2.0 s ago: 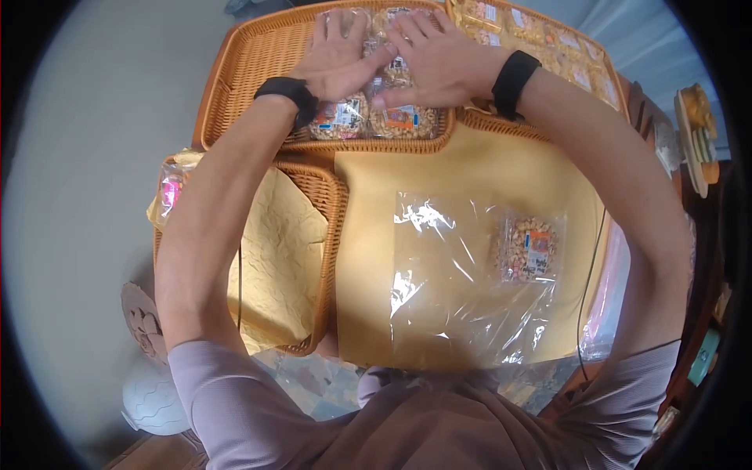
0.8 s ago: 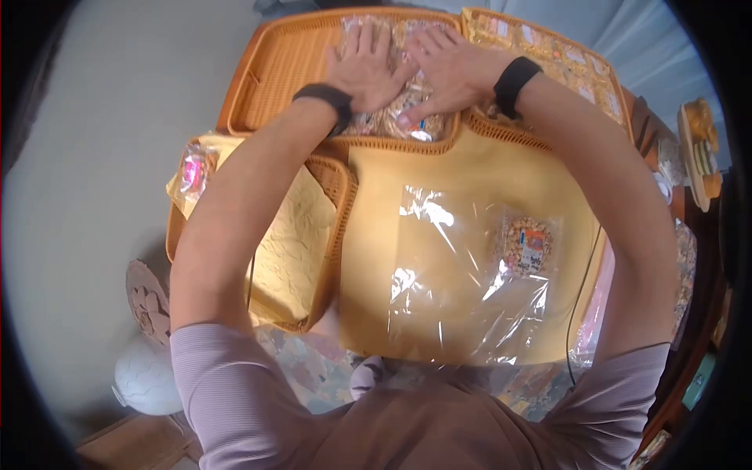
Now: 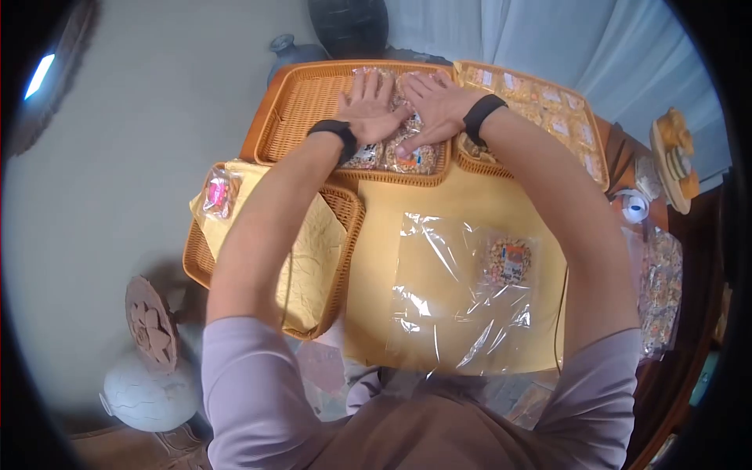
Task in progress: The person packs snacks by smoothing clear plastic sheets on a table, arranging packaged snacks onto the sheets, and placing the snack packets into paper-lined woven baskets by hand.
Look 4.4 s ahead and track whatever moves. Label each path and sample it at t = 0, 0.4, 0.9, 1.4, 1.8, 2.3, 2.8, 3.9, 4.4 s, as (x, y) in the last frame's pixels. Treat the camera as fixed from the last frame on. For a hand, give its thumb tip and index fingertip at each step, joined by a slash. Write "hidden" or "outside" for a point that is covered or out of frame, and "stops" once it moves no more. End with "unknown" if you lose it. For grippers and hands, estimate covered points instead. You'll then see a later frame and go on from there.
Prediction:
left hand: (412, 109)/(388, 75) (426, 131)/(394, 88) (403, 127)/(383, 116) outside unknown
right hand: (403, 156)/(411, 83) (413, 160)/(416, 88) (503, 193)/(483, 122) (577, 426)/(599, 375) (570, 431)/(605, 379) (577, 413)/(610, 367) (581, 399)/(603, 372) (563, 410)/(573, 392) (562, 404)/(573, 385)

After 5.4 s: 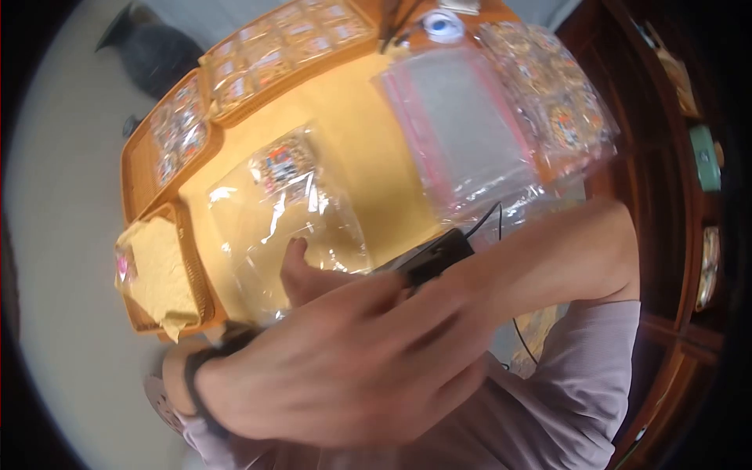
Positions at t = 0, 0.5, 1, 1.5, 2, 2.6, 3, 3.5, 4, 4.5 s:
clear plastic bag: (290, 229) (290, 240) (288, 229) (282, 226) (295, 195) (297, 198) (289, 193) (278, 187) (285, 229) (289, 228)
round wrapped snack packet: (286, 164) (286, 164) (286, 164) (286, 164) (299, 173) (310, 178) (298, 218) (287, 258) (160, 332) (125, 153)
round wrapped snack packet: hidden hidden hidden hidden hidden hidden hidden (314, 187) (311, 208) (308, 216)
left hand: (426, 355)/(438, 340) (300, 355)/(297, 343) (318, 305)/(294, 276) (313, 239)/(276, 224) (306, 205)/(258, 183) (309, 202)/(290, 190) unknown
right hand: (406, 273)/(385, 248) (382, 272)/(360, 240) (344, 275)/(320, 250) (287, 173)/(273, 127) (304, 144)/(301, 121) (311, 141)/(312, 128) unknown

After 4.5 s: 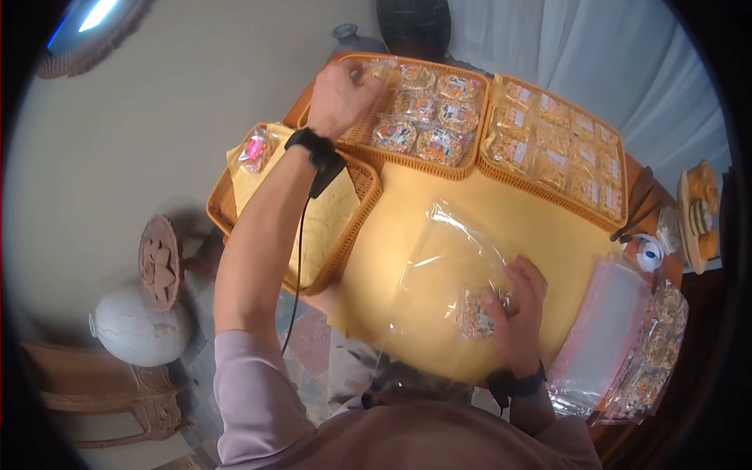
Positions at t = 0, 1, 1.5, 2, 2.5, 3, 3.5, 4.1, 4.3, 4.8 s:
clear plastic bag: (449, 294) (451, 289) (452, 286) (452, 333) (446, 309) (458, 316) (467, 290) (460, 298) (457, 299) (458, 286)
round wrapped snack packet: (482, 313) (483, 312) (483, 312) (484, 311) (483, 302) (481, 302) (492, 304) (429, 393) (390, 453) (374, 99)
left hand: (379, 82)/(358, 70) (380, 84)/(379, 75) (366, 85)/(359, 64) (380, 417)/(379, 412) (447, 384)/(461, 361) (434, 382)/(431, 375) (479, 332)/(496, 296) (420, 415)/(430, 377) outside/(417, 432) (394, 106)/(365, 107)

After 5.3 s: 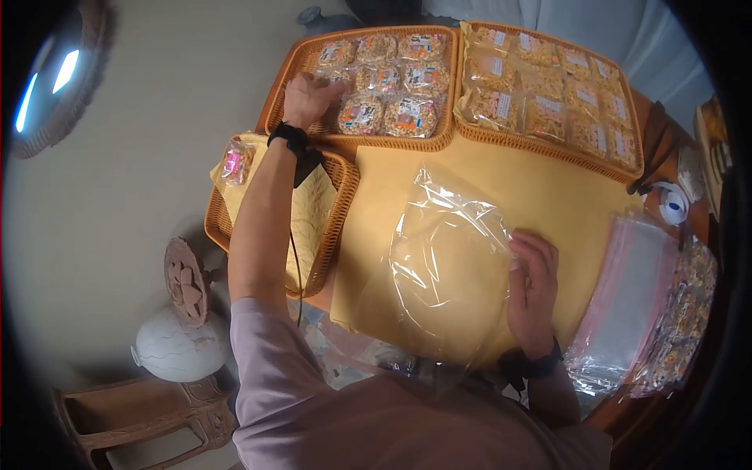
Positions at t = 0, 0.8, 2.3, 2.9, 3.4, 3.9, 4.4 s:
clear plastic bag: (449, 270) (447, 264) (476, 328) (464, 331) (480, 332) (485, 321) (492, 327)
left hand: (348, 84)/(317, 85) (335, 89)/(337, 70) (485, 271)/(477, 213) (486, 268)/(477, 208) (437, 315)/(432, 262) (471, 285)/(466, 228) (425, 306)/(410, 248)
right hand: (520, 263)/(513, 247) (519, 264)/(513, 248) (465, 346)/(505, 295) (475, 338)/(521, 283) (476, 393)/(497, 348) (510, 319)/(560, 270) (504, 391)/(513, 359)

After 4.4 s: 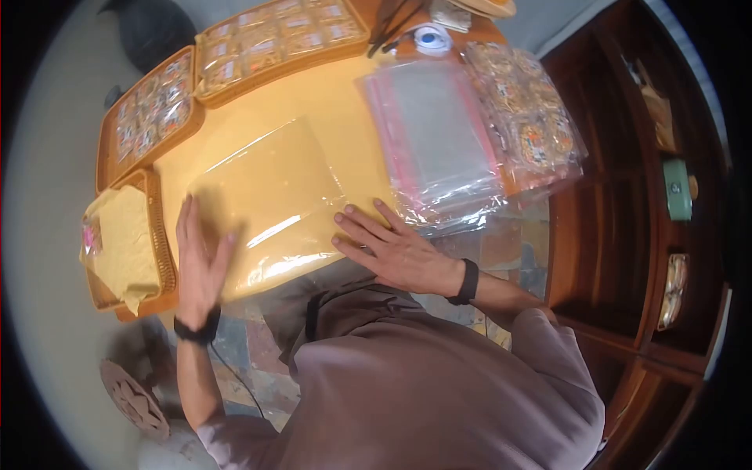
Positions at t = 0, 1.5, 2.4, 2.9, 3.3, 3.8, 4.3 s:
clear plastic bag: (276, 209) (277, 225) (352, 261) (426, 134) (432, 133) stops
left hand: (229, 235)/(192, 197) (223, 276)/(216, 264) (253, 265)/(260, 240) (416, 160)/(433, 106) (439, 179)/(427, 136) (438, 200)/(436, 164) (488, 150)/(469, 137)
right hand: (373, 274)/(341, 234) (358, 230)/(353, 209) (413, 308)/(394, 224) (474, 159)/(466, 151) (545, 181)/(549, 169) (565, 139)/(562, 150) (590, 127)/(581, 130)

